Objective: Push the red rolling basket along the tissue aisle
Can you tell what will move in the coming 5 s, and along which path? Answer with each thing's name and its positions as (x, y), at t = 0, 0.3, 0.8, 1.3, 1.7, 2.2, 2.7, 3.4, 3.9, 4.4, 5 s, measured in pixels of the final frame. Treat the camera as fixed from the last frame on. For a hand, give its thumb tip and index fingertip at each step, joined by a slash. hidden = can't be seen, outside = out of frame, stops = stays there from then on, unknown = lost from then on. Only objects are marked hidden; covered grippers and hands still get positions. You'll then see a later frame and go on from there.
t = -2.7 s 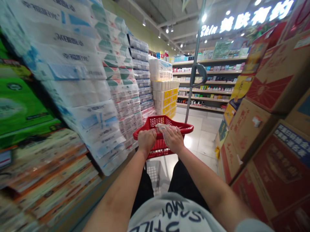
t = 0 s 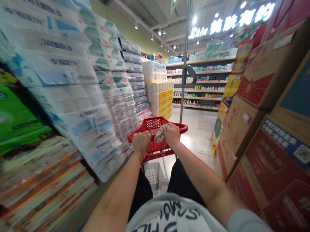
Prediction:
red shopping cart with flag pole: (157, 141) (156, 140) (158, 140) (159, 139) (160, 139) (162, 140) (162, 139) (168, 136) (169, 136) (167, 137) (166, 138)
white wiping cloth: (159, 135) (158, 132) (162, 132) (173, 129) (172, 131) (181, 131) (176, 132) (175, 133) stops
left hand: (149, 132)/(148, 135) (149, 132)/(148, 135) (152, 132)/(151, 135) (151, 132)/(150, 136) (151, 133)/(150, 136) (152, 134)/(150, 137) (147, 130)/(145, 133) (169, 131)/(168, 125) (169, 132)/(167, 127) stops
right hand: (163, 127)/(163, 127) (157, 138)/(153, 131) (161, 137)/(159, 130) (173, 131)/(171, 126) (172, 131)/(170, 128) (180, 128)/(180, 130) (176, 130)/(178, 132) stops

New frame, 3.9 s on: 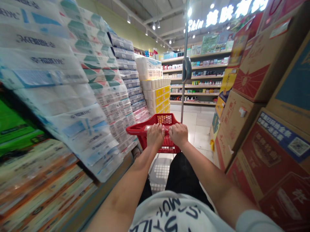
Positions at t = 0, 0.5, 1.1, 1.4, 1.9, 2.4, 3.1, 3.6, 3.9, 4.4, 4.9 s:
red shopping cart with flag pole: (165, 135) (162, 136) (162, 136) (163, 136) (163, 136) (163, 136) (157, 137) stops
left hand: (164, 130)/(162, 125) (164, 131)/(163, 126) (164, 131)/(162, 126) (164, 130)/(162, 126) (164, 130)/(162, 126) (164, 130)/(162, 126) (144, 129)/(144, 132) (145, 129)/(144, 133) (152, 133)/(146, 128) (153, 138)/(146, 128) (154, 139)/(149, 128)

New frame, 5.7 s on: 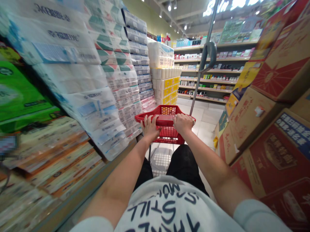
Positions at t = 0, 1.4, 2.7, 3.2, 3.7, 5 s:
white wiping cloth: (175, 119) (176, 121) (174, 121) (160, 119) (164, 122) (159, 119)
left hand: (161, 127)/(158, 117) (164, 130)/(162, 119) (165, 126)/(160, 120) (157, 120)/(156, 117) stops
right hand: (176, 117)/(177, 119) (177, 118)/(178, 121) (175, 118)/(176, 120) (161, 122)/(159, 117) (165, 118)/(164, 115) (177, 118)/(177, 124)

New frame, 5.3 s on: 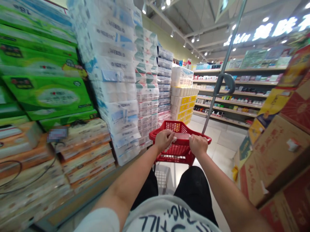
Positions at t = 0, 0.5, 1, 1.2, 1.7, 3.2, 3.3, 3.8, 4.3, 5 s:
red shopping cart with flag pole: (177, 144) (177, 144) (179, 143) (179, 143) (179, 143) (186, 137) (186, 137) (186, 139) (184, 143) (186, 145)
white wiping cloth: (174, 139) (172, 142) (176, 134) (179, 138) (182, 137) (188, 132) (187, 131) (177, 131) (164, 134) (157, 132)
left hand: (172, 134)/(174, 135) (177, 134)/(172, 136) (175, 131)/(173, 133) (179, 137)/(178, 131) (184, 136)/(182, 135) (189, 129)/(188, 129) (186, 128)/(186, 128) (178, 130)/(177, 131) (166, 133)/(165, 135) (166, 136)/(167, 133)
right hand: (192, 136)/(192, 141) (192, 136)/(192, 142) (192, 135)/(192, 140) (193, 135)/(192, 140) (191, 135)/(191, 139) (193, 133)/(192, 132) (193, 132)/(193, 133) (179, 139)/(178, 129) (181, 139)/(179, 137) (172, 141)/(174, 138)

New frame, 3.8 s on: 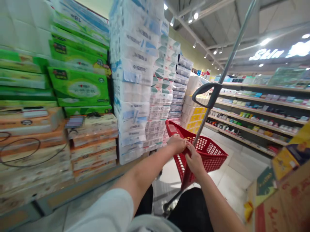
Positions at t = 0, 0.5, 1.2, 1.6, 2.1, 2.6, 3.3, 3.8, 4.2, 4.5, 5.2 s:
red shopping cart with flag pole: (195, 155) (192, 158) (194, 162) (194, 161) (194, 163) (192, 163) (192, 162) (192, 162) (190, 163) (190, 157) (190, 155)
white wiping cloth: (185, 143) (171, 143) (164, 139) (168, 137) (165, 138) (163, 142) (164, 142) (162, 145) (164, 146) (173, 161) (172, 155)
left hand: (187, 142)/(185, 143) (174, 143)/(172, 145) (172, 146)/(174, 143) (168, 139)/(167, 140) (165, 144)/(166, 139) (164, 136)/(163, 139) (164, 142)/(164, 140) (164, 140)/(166, 135) (159, 148)/(164, 139) (175, 166)/(175, 150) (170, 139)/(168, 143)
right hand: (187, 153)/(187, 141) (189, 154)/(187, 150) (178, 153)/(180, 149) (176, 153)/(178, 150) (175, 154)/(177, 149) (174, 153)/(176, 147) (174, 154)/(176, 147) (170, 120)/(167, 123) (179, 129)/(176, 128) (173, 156)/(171, 149) (172, 160)/(167, 156)

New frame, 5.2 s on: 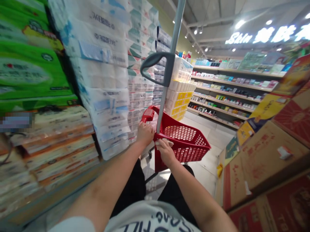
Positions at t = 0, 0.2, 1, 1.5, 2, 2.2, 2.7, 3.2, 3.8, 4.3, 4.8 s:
red shopping cart with flag pole: (176, 140) (176, 141) (175, 143) (177, 144) (174, 146) (175, 148) (174, 147) (172, 149) (173, 148) stops
white wiping cloth: (159, 143) (159, 153) (158, 160) (160, 137) (164, 127) (169, 114) (165, 109) (158, 117) (158, 118) (153, 130) (156, 135)
left hand: (155, 128)/(153, 132) (156, 130)/(155, 134) (157, 132)/(156, 135) (156, 133)/(156, 137) (155, 134)/(155, 138) (155, 134)/(155, 139) (155, 135)/(156, 139) (154, 135)/(154, 139) (152, 133)/(152, 138) stops
right hand: (159, 148)/(154, 146) (158, 154)/(153, 153) (157, 162)/(155, 163) (157, 143)/(154, 142) (164, 128)/(160, 125) (168, 119)/(163, 115) (166, 110)/(160, 105) (159, 116)/(154, 114) (157, 122)/(153, 119) (153, 129)/(151, 129) (154, 136)/(153, 137)

